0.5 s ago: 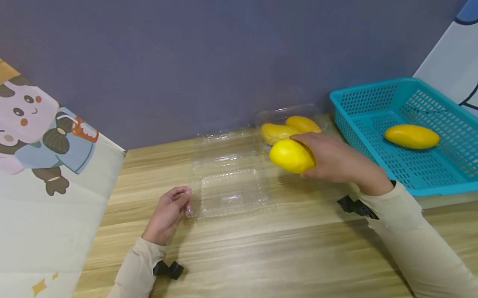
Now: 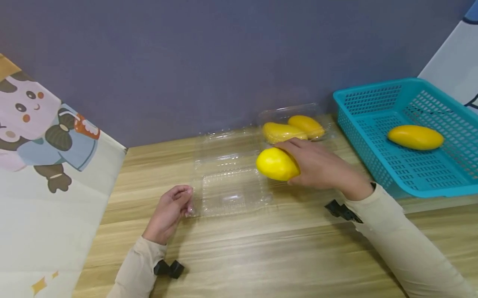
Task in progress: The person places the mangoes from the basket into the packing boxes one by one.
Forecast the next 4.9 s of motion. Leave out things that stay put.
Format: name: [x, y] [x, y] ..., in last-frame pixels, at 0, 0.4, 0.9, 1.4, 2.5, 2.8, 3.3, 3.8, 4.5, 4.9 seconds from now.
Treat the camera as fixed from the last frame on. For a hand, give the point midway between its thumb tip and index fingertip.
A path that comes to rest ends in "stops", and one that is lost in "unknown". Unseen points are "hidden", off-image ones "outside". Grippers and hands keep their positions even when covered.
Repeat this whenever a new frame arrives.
large bright yellow mango: [284, 166] [276, 170] [269, 178] [266, 178] [238, 186] [237, 189] [234, 189] [232, 194] [229, 194] [226, 194]
right hand: [285, 165] [276, 170] [269, 177] [270, 178] [256, 182] [246, 189] [243, 188] [243, 187] [236, 188] [232, 194]

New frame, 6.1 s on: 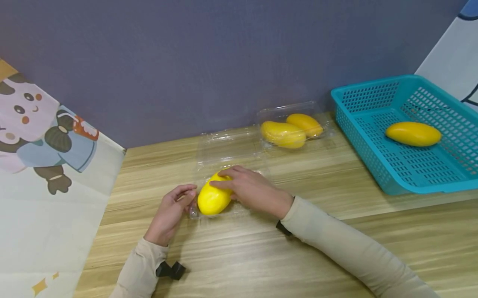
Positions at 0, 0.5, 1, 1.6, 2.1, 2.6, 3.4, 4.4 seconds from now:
right hand: [222, 192] [222, 193] [221, 194] [222, 193] [233, 186] [257, 175] [320, 161] [376, 146]

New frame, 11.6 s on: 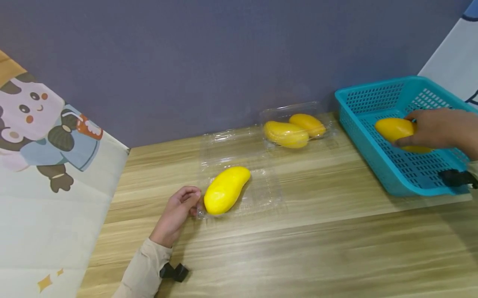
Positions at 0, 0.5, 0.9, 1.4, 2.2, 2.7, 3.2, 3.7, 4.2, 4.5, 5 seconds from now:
small orange-yellow mango: [404, 135] [402, 139] [404, 142] [399, 147] [378, 148] [360, 153] [326, 163] [305, 174] [286, 184] [283, 185] [278, 186]
right hand: [410, 132] [412, 136] [411, 140] [405, 146] [378, 147] [359, 153] [326, 164] [305, 176] [287, 184] [283, 187] [282, 186]

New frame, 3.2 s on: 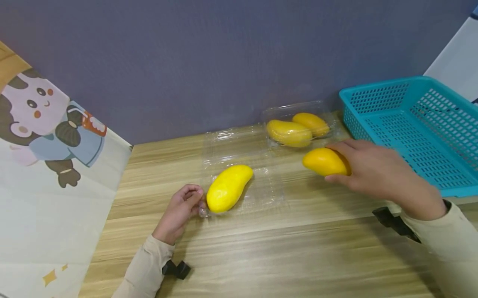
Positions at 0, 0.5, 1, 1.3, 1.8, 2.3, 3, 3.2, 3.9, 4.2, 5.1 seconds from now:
small orange-yellow mango: [329, 163] [308, 173] [289, 183] [285, 184] [281, 185] [267, 192] [259, 195] [258, 196] stops
right hand: [330, 163] [308, 175] [290, 183] [286, 186] [284, 185] [269, 192] [261, 193] stops

